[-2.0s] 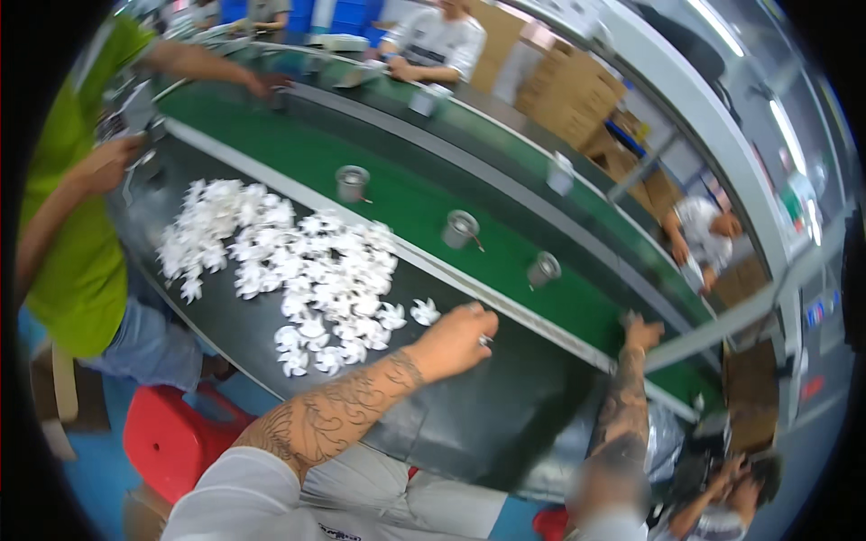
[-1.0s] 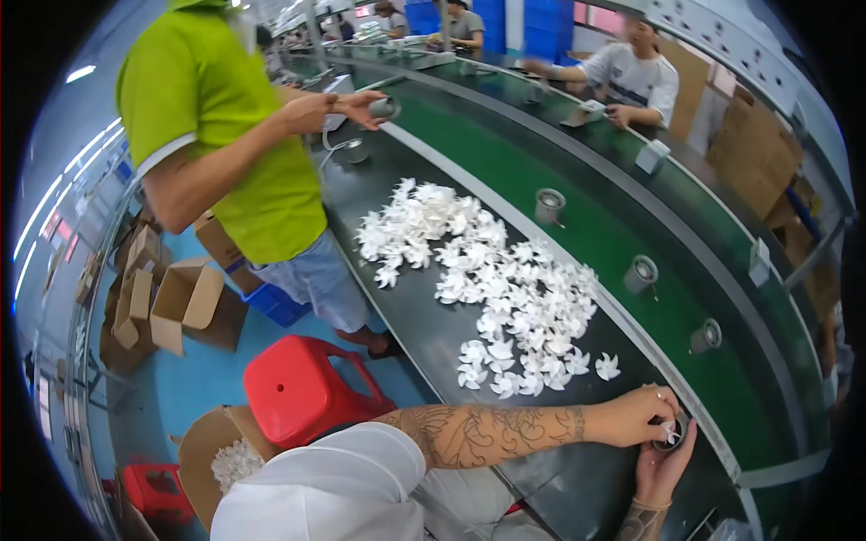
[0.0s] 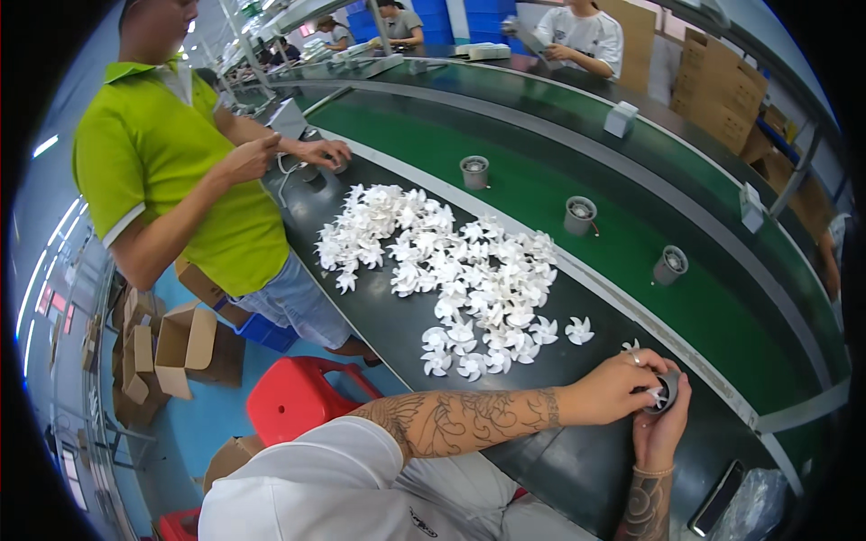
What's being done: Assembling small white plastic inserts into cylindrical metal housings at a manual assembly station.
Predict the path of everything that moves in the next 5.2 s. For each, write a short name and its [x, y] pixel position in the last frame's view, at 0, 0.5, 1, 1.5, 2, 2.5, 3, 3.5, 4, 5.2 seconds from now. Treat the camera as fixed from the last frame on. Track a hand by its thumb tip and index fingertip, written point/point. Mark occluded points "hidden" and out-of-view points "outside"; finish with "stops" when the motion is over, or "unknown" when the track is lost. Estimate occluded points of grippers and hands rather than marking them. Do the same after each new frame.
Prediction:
gray cylindrical housing: [663, 391] [663, 387] [655, 387] [639, 397] [679, 379] [790, 428] stops
gray cylindrical housing: [670, 264] [670, 264] [670, 264] [670, 264] [670, 264] [670, 264] [670, 264] [670, 264] [593, 212] [720, 321]
left hand: [651, 397]/[654, 390] [650, 395]/[632, 380] [648, 393]/[638, 370] [642, 405]/[646, 377] [630, 388]/[640, 380] [621, 384]/[626, 373] [624, 368]/[632, 354] [620, 341]/[626, 321] [587, 191]/[578, 186] [696, 301]/[706, 288]
right hand: [687, 373]/[666, 358] [687, 369]/[662, 359] [685, 366]/[653, 358] [671, 371]/[645, 365] [705, 367]/[698, 368] [669, 392]/[676, 379] [664, 385]/[680, 360] [684, 369]/[690, 357] [700, 359]/[699, 356] [687, 342]/[684, 344]

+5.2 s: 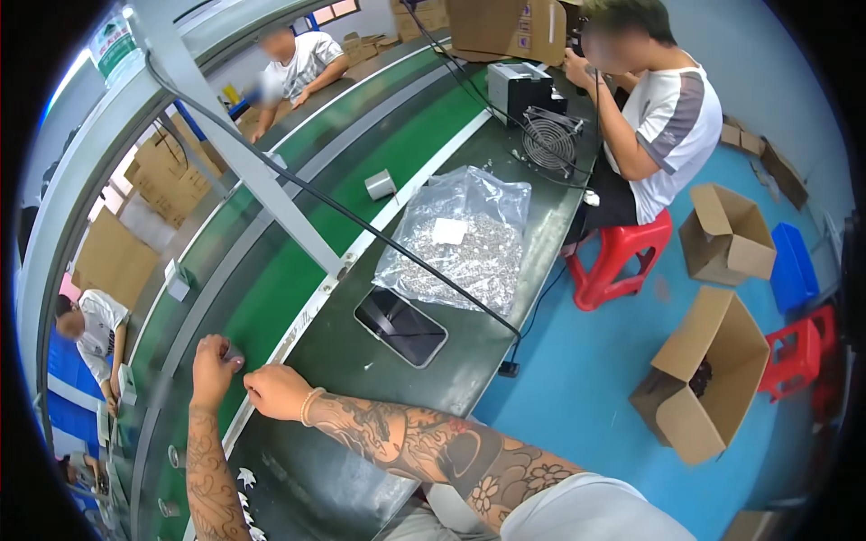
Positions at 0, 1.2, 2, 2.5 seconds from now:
gray cylindrical housing: [231, 358] [194, 398] stops
left hand: [238, 359]/[226, 349] [245, 390]/[236, 390] [284, 387]/[275, 385] [315, 393]/[313, 390]
right hand: [253, 390]/[257, 390] [250, 386]/[250, 380] [245, 331]/[254, 342] [281, 333]/[281, 343]

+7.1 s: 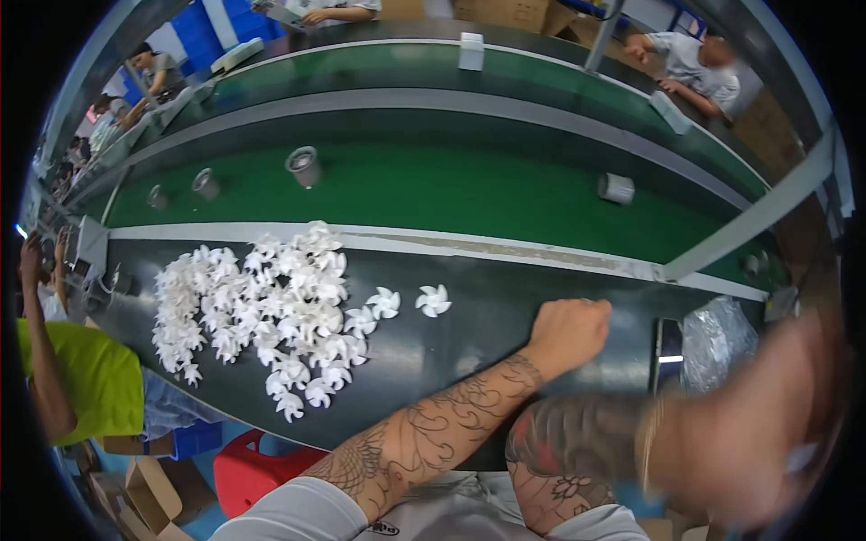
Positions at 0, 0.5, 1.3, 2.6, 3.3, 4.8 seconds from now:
gray cylindrical housing: [617, 188] [607, 187] [541, 261] [509, 302] [509, 311] [553, 195]
white plastic fan insert: [433, 300] [433, 300] [485, 296] [501, 317] [502, 323] hidden
white plastic fan insert: [384, 302] [384, 302] [384, 302] [384, 302] [384, 302] [447, 297]
left hand: [603, 322]/[597, 321] [595, 287]/[596, 284] [499, 302]/[496, 282] [497, 323]/[489, 313] [492, 326]/[482, 320] [440, 302]/[447, 288]

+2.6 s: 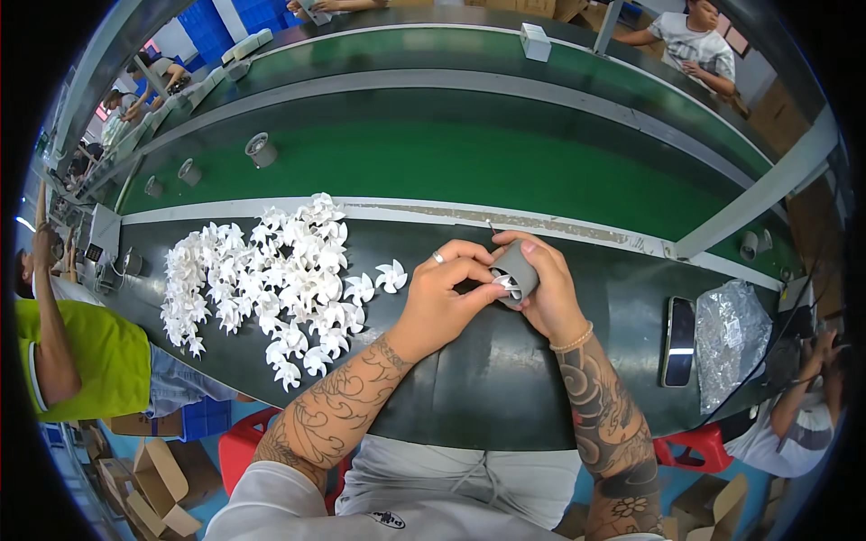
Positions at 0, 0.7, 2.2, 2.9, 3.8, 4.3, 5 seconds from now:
gray cylindrical housing: [516, 273] [516, 283] [563, 169] stops
gray cylindrical housing: [748, 245] [748, 245] [748, 245] [744, 233] [723, 276] [509, 268] [514, 266]
white plastic fan insert: [391, 276] [391, 276] [449, 265] [507, 283] [514, 269] [512, 269] [509, 276]
left hand: [501, 292]/[493, 281] [497, 295]/[486, 288] [443, 270]/[450, 256] [508, 292]/[518, 263] [515, 275]/[518, 263] [508, 274]/[515, 259] [506, 279]/[495, 275]
right hand: [526, 241]/[496, 241] [527, 250]/[496, 250] [568, 238]/[598, 196] [737, 231]/[743, 230] [749, 269]/[745, 266] [554, 239]/[522, 236] [545, 248]/[511, 243]

